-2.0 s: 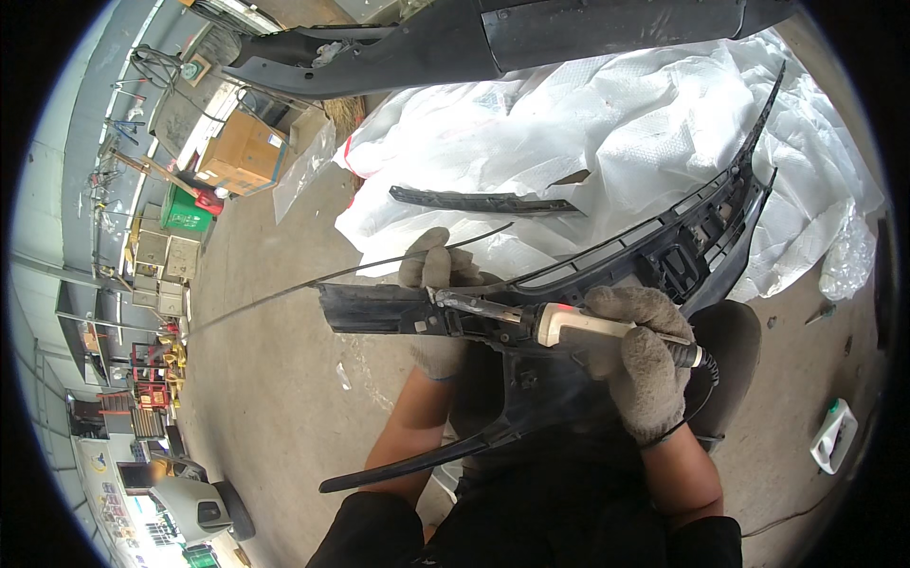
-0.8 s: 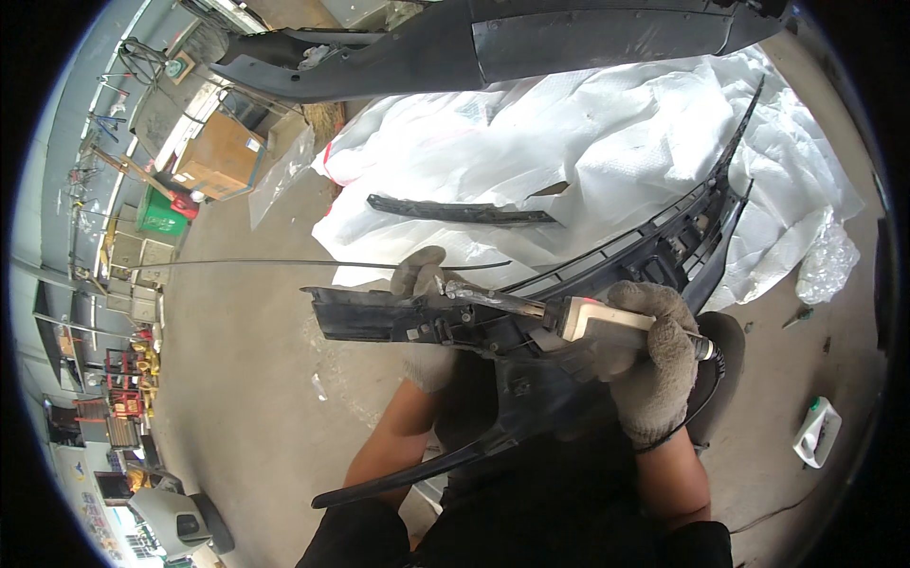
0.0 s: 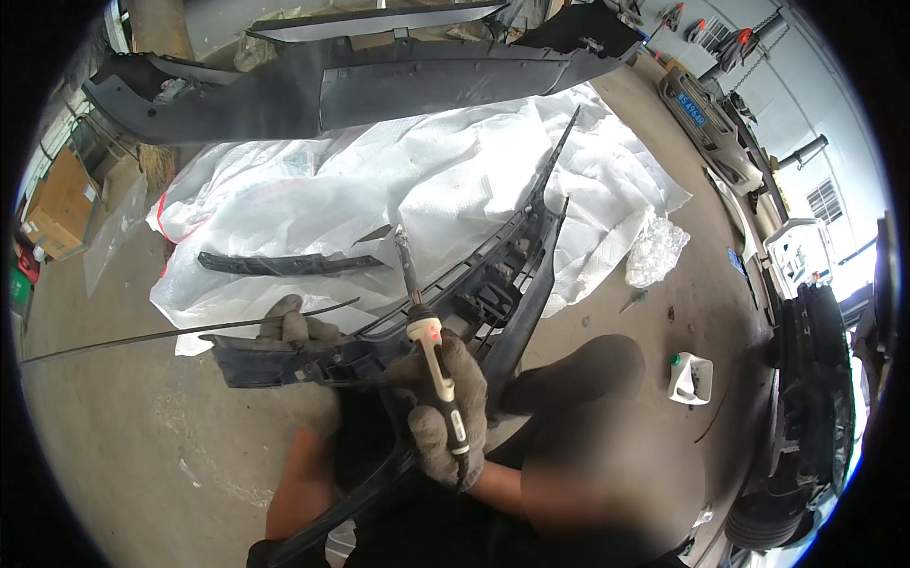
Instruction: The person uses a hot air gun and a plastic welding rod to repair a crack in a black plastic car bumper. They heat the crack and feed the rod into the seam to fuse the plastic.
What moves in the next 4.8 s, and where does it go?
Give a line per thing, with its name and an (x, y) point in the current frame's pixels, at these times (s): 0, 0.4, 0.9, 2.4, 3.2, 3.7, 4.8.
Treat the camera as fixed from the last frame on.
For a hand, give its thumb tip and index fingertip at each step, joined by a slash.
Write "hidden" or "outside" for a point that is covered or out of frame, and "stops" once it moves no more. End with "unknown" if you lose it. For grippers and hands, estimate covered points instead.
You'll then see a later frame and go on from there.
black plastic bumper grille: (441, 315) (450, 314) (453, 321) (456, 387) (471, 389) stops
beige plastic welding tool: (428, 344) (396, 365) (631, 210) (484, 437) (471, 457) (484, 456) (474, 468)
thin black welding rod: (199, 329) (219, 322) (274, 243) (282, 347) (222, 425) (222, 423) (245, 419)
left hand: (300, 322)/(299, 301) (292, 328)/(296, 309) (275, 256)/(292, 229) (305, 378)/(328, 366) (290, 409)/(298, 385) (304, 413)/(311, 392) (300, 408)/(310, 391)
right hand: (416, 417)/(455, 339) (383, 447)/(399, 373) (629, 247)/(643, 206) (513, 494)/(508, 422) (529, 452)/(483, 424) (544, 449)/(491, 425) (507, 480)/(482, 453)

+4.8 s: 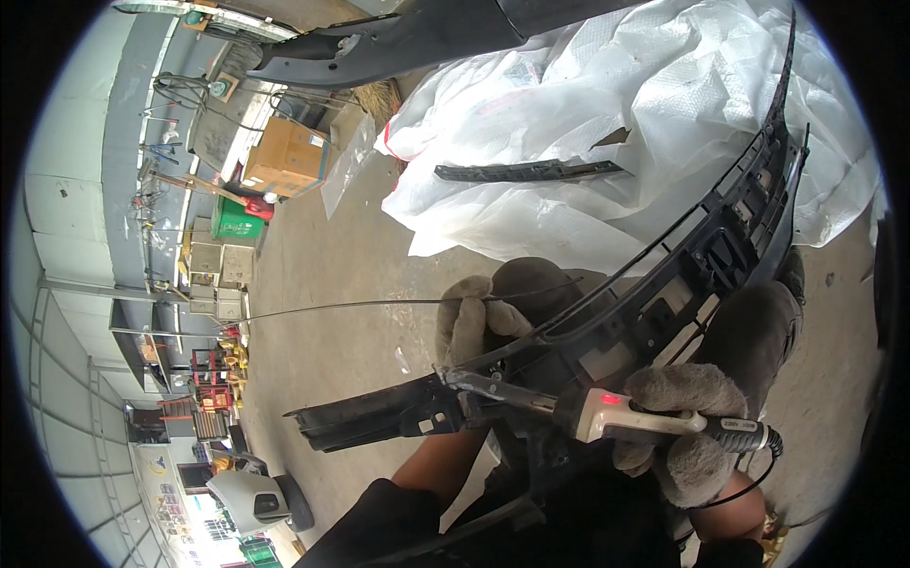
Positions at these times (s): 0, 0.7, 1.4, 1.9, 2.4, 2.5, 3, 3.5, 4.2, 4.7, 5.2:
beige plastic welding tool: (604, 415) (603, 417) (591, 425) (594, 426) (597, 424) (602, 422) (597, 424) (640, 398) (592, 417) (590, 419) (601, 410)
thin black welding rod: (405, 301) (405, 302) (406, 303) (407, 301) (405, 302) (405, 302) (361, 311) (220, 334) (217, 361) (219, 351) (227, 348)
left hand: (466, 298)/(483, 283) (461, 298)/(480, 283) (463, 299)/(483, 282) (466, 301)/(483, 283) (464, 300)/(483, 283) (464, 300)/(483, 283) (389, 287)/(420, 275) (223, 353)/(276, 342) (247, 383)/(287, 373) (250, 378)/(290, 363) (266, 382)/(296, 352)
right hand: (632, 450)/(624, 399) (650, 451)/(628, 404) (622, 463)/(613, 409) (645, 472)/(619, 417) (655, 459)/(629, 406) (649, 461)/(637, 399) (650, 464)/(632, 402) (693, 423)/(672, 375) (615, 453)/(610, 399) (624, 459)/(620, 399) (664, 432)/(634, 384)

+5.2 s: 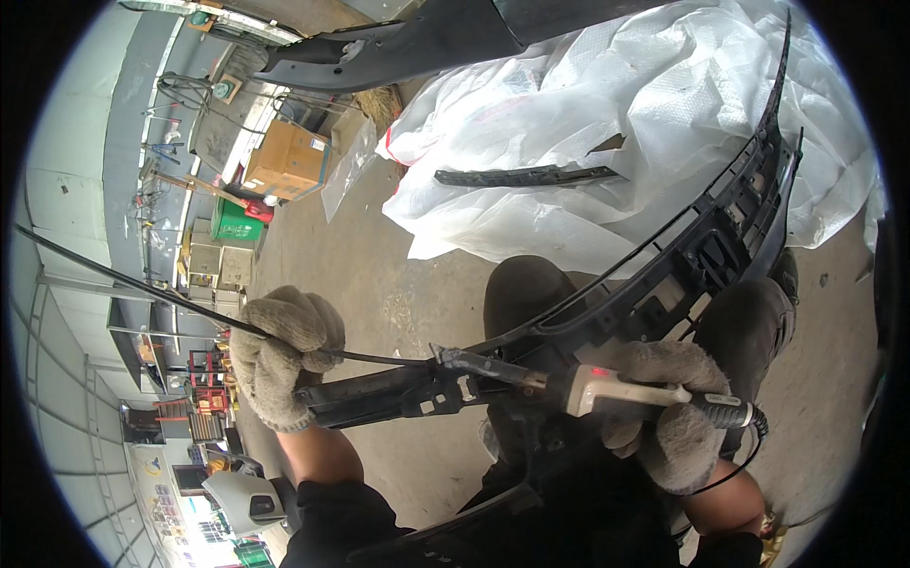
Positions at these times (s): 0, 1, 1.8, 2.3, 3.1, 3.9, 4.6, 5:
thin black welding rod: (239, 325) (229, 344) (228, 349) (227, 350) (226, 356) (222, 369) stops
left hand: (276, 358)/(304, 333) (281, 375)/(309, 361) (273, 380)/(311, 364) (275, 378)/(314, 364) (274, 380)/(313, 366) (281, 394)/(313, 377) (288, 400)/(322, 384) (289, 396)/(316, 376)
right hand: (656, 410)/(625, 366) (651, 412)/(614, 353) (624, 423)/(616, 374) (615, 439)/(610, 375) (610, 438)/(603, 379) (634, 434)/(620, 375) (614, 435)/(608, 382) (603, 439)/(596, 388)

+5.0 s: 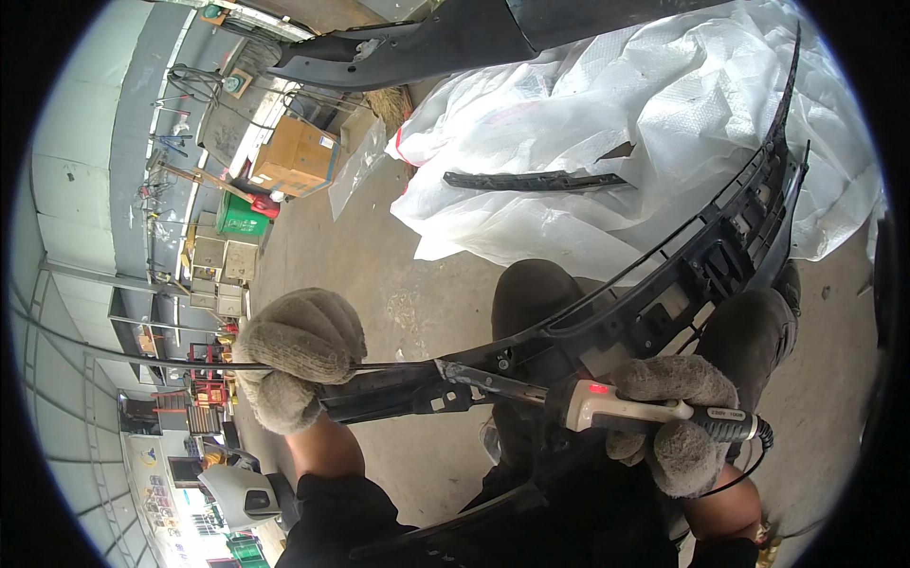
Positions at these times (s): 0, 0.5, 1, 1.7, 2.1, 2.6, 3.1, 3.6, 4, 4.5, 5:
thin black welding rod: (235, 366) (233, 373) (232, 372) (230, 361) (229, 351) (227, 350) (228, 351) (227, 354) (226, 356) (277, 276) (421, 280)
left hand: (304, 391)/(331, 371) (309, 388)/(332, 380) (315, 385)/(336, 377) (315, 368)/(326, 365) (280, 353)/(304, 344) (301, 358)/(320, 347) (299, 354)/(320, 351) (316, 380)/(331, 365) (310, 370)/(331, 360) (258, 289)/(276, 260) (451, 271)/(464, 253)
right hand: (611, 440)/(604, 391) (629, 438)/(620, 388) (623, 440)/(613, 391) (623, 442)/(612, 393) (636, 444)/(617, 394) (629, 447)/(608, 407) (645, 451)/(619, 406) (654, 441)/(630, 393) (652, 447)/(625, 398) (646, 428)/(624, 385) (644, 444)/(633, 374)

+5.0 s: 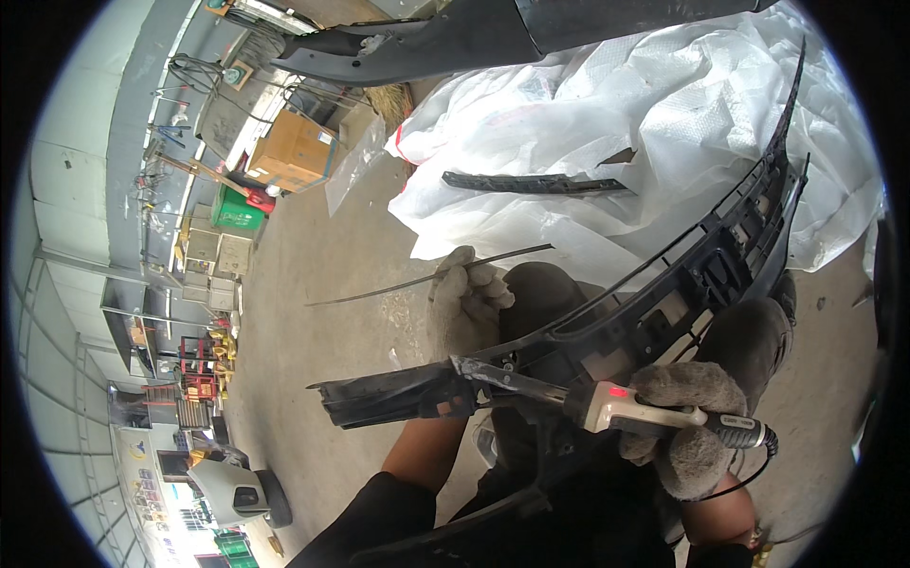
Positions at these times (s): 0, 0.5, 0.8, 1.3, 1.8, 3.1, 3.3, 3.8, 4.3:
beige plastic welding tool: (611, 408) (614, 398) (606, 400) (616, 392) (610, 399) (611, 406) (602, 414) (615, 410) (672, 395)
thin black welding rod: (424, 280) (424, 289) (425, 289) (427, 290) (429, 290) (430, 290) (430, 289) (421, 287) (179, 347)
left hand: (455, 272)/(467, 254) (477, 276)/(488, 258) (482, 276)/(492, 258) (483, 279)/(492, 260) (484, 279)/(493, 261) (482, 280)/(493, 261) (482, 279)/(493, 259) (462, 274)/(472, 257) (166, 352)/(192, 306)
right hand: (650, 448)/(639, 379) (661, 433)/(643, 363) (641, 434)/(634, 376) (679, 424)/(653, 359) (646, 431)/(641, 378) (653, 430)/(636, 389) (661, 428)/(639, 390) (674, 457)/(640, 401) (739, 442)/(704, 368)

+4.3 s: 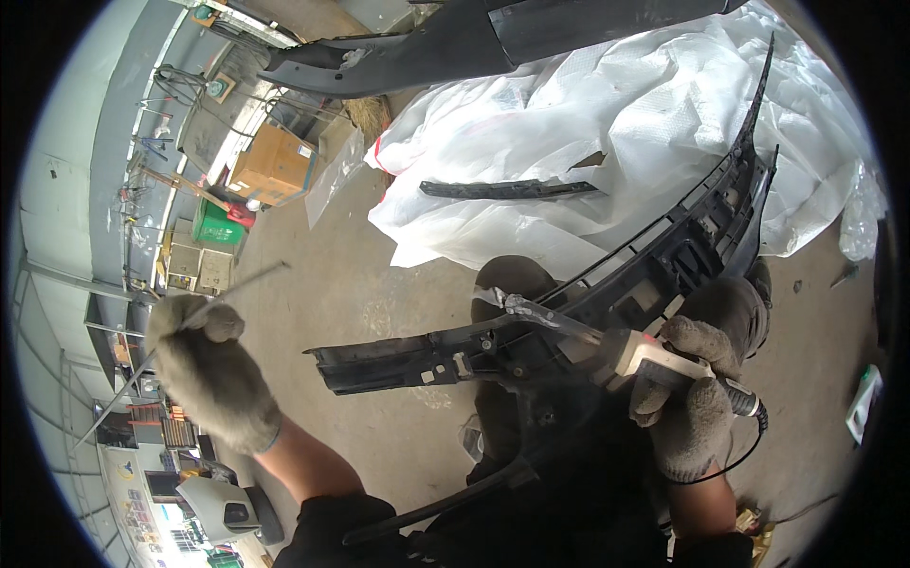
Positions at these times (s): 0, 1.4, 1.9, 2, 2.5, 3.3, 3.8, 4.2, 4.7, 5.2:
beige plastic welding tool: (643, 356) (608, 346) (616, 341) (617, 342) (586, 354) (580, 355) (578, 357) (583, 348) (579, 352) (576, 352)
thin black welding rod: (178, 329) (256, 422) (243, 362) (249, 365) (262, 367) (261, 369) (261, 358) (257, 341) stops
left hand: (165, 333)/(192, 291) (308, 403)/(307, 368) (270, 346)/(284, 324) (294, 354)/(308, 329) (314, 355)/(328, 328) (330, 354)/(332, 322) (331, 360)/(322, 318) (326, 348)/(318, 304) stops
right hand: (714, 393)/(671, 331) (663, 366)/(642, 316) (684, 369)/(651, 310) (686, 369)/(649, 309) (655, 375)/(617, 318) (654, 368)/(608, 322) (646, 372)/(608, 324) (658, 347)/(614, 313) (652, 358)/(609, 313) (646, 363)/(606, 314)

